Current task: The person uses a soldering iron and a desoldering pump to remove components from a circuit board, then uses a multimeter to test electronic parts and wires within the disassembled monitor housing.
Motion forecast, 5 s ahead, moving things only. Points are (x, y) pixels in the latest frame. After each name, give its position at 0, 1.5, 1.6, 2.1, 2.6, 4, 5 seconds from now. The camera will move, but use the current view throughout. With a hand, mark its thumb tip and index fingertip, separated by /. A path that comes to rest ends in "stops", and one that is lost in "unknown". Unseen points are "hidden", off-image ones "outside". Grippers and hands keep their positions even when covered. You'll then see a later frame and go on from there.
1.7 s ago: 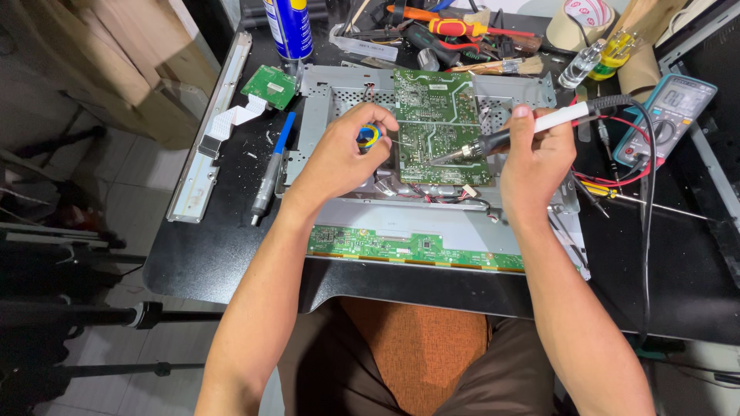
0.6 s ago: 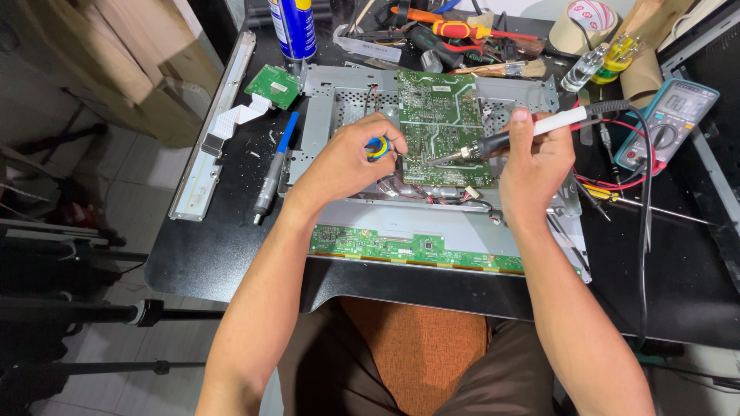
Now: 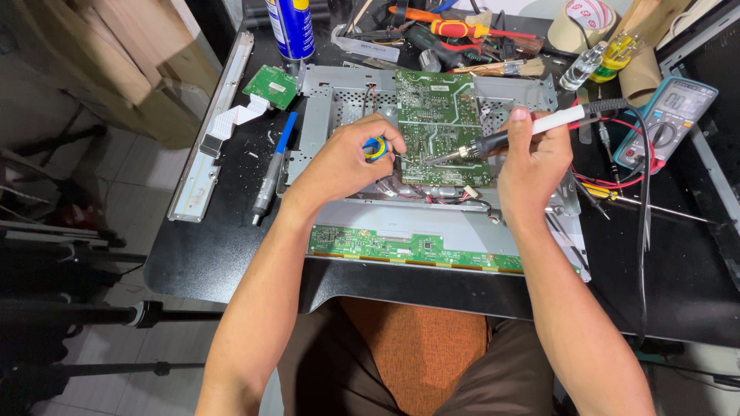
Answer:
left hand: (391, 161)/(396, 151) (392, 164)/(399, 155) (393, 164)/(400, 155) (394, 166)/(402, 154) (393, 168)/(402, 156) (391, 159)/(400, 148) (381, 143)/(388, 134)
right hand: (520, 112)/(517, 121) (524, 116)/(529, 122) (523, 116)/(529, 122) (522, 116)/(529, 122) (523, 115)/(530, 121) (519, 115)/(525, 127) (528, 113)/(532, 124)

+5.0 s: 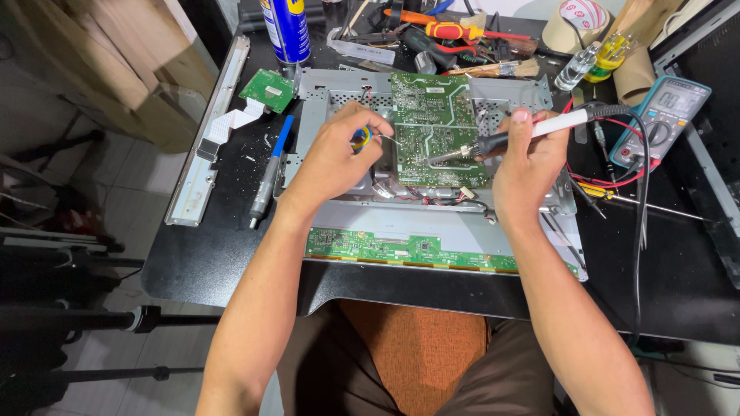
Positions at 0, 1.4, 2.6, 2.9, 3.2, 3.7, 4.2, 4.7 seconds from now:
white-handled soldering iron: (508, 139) (507, 133) (531, 114) (532, 115) (517, 131) (504, 137) stops
blue and yellow solder spool: (361, 139) (317, 119) (300, 122) stops
blue and silver desoldering pump: (271, 171) hidden (271, 152) (272, 148) (227, 66) (282, 82) (356, 71) (357, 101)
left hand: (377, 143)/(384, 134) (328, 124)/(321, 106) (292, 145)/(275, 133) (280, 154)/(272, 130) (246, 83)/(235, 60) (246, 54)/(283, 35) (331, 58)/(349, 33) (343, 88)/(354, 71)
right hand: (522, 112)/(527, 123) (520, 108)/(525, 117) (525, 118)/(546, 111) (531, 112)/(544, 115) (525, 124)/(537, 120) (512, 129)/(524, 124) stops

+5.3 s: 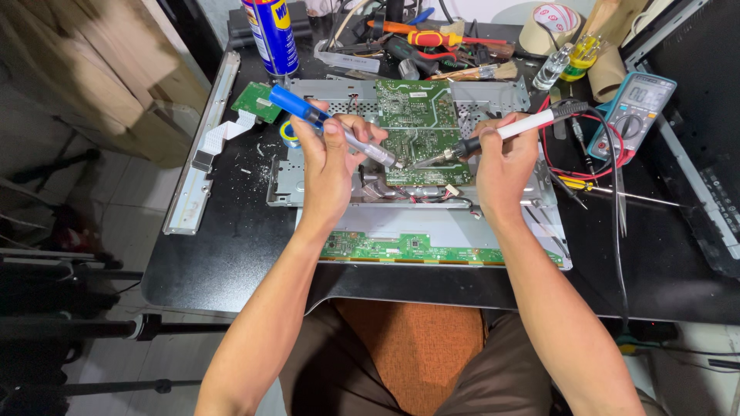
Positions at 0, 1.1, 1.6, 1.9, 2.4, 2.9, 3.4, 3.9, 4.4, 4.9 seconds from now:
white-handled soldering iron: (481, 142) (479, 141) (480, 141) (481, 141) (500, 134) (511, 131) (511, 131) (510, 130) (496, 138) (480, 146)
blue and silver desoldering pump: (335, 128) (353, 138) (369, 143) (368, 140) (206, 108) (202, 108) (200, 109) (197, 111) (215, 104) (330, 126)
left hand: (329, 121)/(329, 106) (361, 141)/(352, 121) (390, 148)/(375, 130) (384, 139)/(369, 120) (130, 102)/(202, 94) (177, 91)/(210, 102) (182, 97)/(208, 106) (182, 100)/(205, 106) (204, 94)/(208, 83) (320, 121)/(324, 106)
right hand: (488, 131)/(500, 126) (486, 128)/(497, 127) (486, 129)/(497, 126) (488, 128)/(499, 124) (510, 124)/(518, 123) (518, 127)/(530, 118) (518, 126)/(531, 118) (518, 122)/(527, 117) (504, 130)/(509, 129) (485, 133)/(499, 130)

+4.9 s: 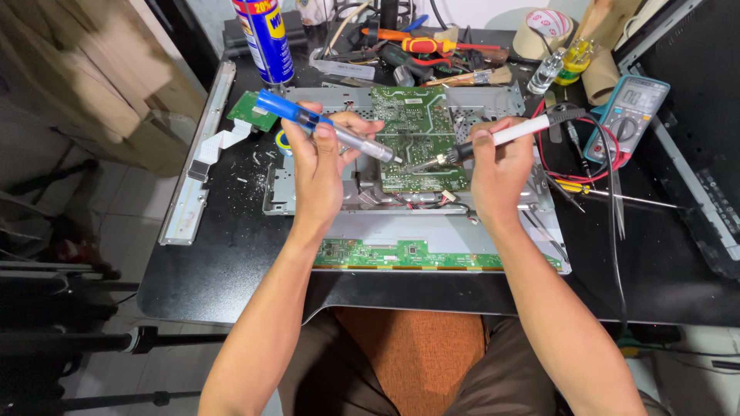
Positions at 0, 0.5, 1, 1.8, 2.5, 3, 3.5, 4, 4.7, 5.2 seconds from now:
blue and silver desoldering pump: (328, 128) (324, 127) (322, 125) (329, 135) (337, 141) (359, 148) (341, 140) (193, 124) (194, 127) (248, 117)
left hand: (318, 123)/(322, 108) (315, 121)/(319, 106) (314, 121)/(316, 105) (329, 135)/(320, 111) (343, 146)/(335, 120) (374, 153)/(360, 135) (359, 145)/(341, 119) (150, 114)/(198, 112) (176, 117)/(199, 119) (233, 111)/(240, 96)
right hand: (481, 132)/(495, 129) (477, 130)/(493, 131) (476, 130)/(493, 131) (478, 130)/(491, 130) (477, 129)/(489, 130) (476, 129)/(489, 129) (478, 132)/(491, 131) (490, 125)/(500, 128) (495, 130)/(504, 134) (475, 133)/(487, 135)

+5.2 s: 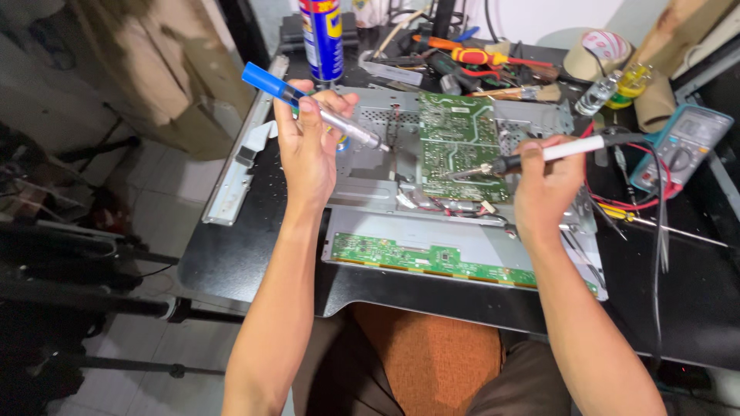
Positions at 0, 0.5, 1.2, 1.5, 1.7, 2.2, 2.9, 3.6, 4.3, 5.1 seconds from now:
white-handled soldering iron: (523, 159) (526, 158) (520, 158) (519, 159) (519, 159) (521, 158) (526, 157) (535, 150) (543, 155) (526, 160)
blue and silver desoldering pump: (314, 107) (367, 117) (385, 129) (386, 131) (387, 131) (396, 138) (413, 144) (257, 115) (253, 111) (374, 125)
left hand: (303, 101)/(309, 87) (360, 111)/(360, 95) (385, 126)/(381, 110) (391, 131)/(385, 113) (392, 133)/(385, 113) (406, 143)/(398, 121) (429, 152)/(414, 133) (214, 107)/(260, 109) (239, 104)/(259, 106) (369, 119)/(369, 107)
right hand: (531, 144)/(544, 147) (532, 144)/(545, 145) (529, 143)/(540, 144) (529, 143)/(538, 146) (527, 142)/(538, 145) (529, 143)/(539, 144) (534, 140)/(546, 143) (546, 136)/(552, 144) (551, 142)/(559, 146) (535, 141)/(546, 146)

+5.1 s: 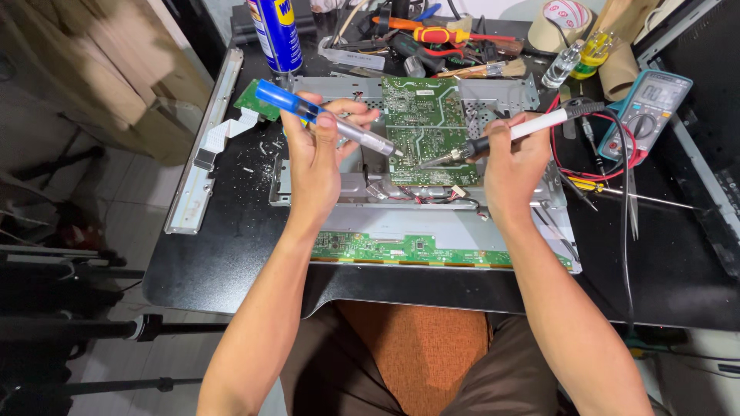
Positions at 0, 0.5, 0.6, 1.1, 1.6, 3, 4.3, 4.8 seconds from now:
white-handled soldering iron: (490, 141) (487, 142) (486, 142) (487, 141) (501, 131) (497, 130) (519, 123) (526, 128)
blue and silver desoldering pump: (328, 119) (343, 129) (345, 129) (360, 136) (266, 112) (264, 166) (274, 190) (274, 190)
large green and brown circuit board: (427, 131) (427, 131) (427, 131) (427, 131) (427, 131) (427, 131) (463, 76) (452, 94)
left hand: (321, 113)/(322, 100) (340, 126)/(336, 108) (344, 127)/(340, 110) (368, 137)/(358, 120) (279, 109)/(264, 77) (284, 151)/(262, 139) (468, 116)/(458, 90) (497, 106)/(488, 90)
right hand: (498, 121)/(509, 126) (494, 123)/(504, 126) (495, 123)/(504, 126) (495, 122)/(505, 125) (511, 114)/(515, 120) (478, 119)/(479, 107) (500, 122)/(506, 110) (512, 113)/(515, 112)

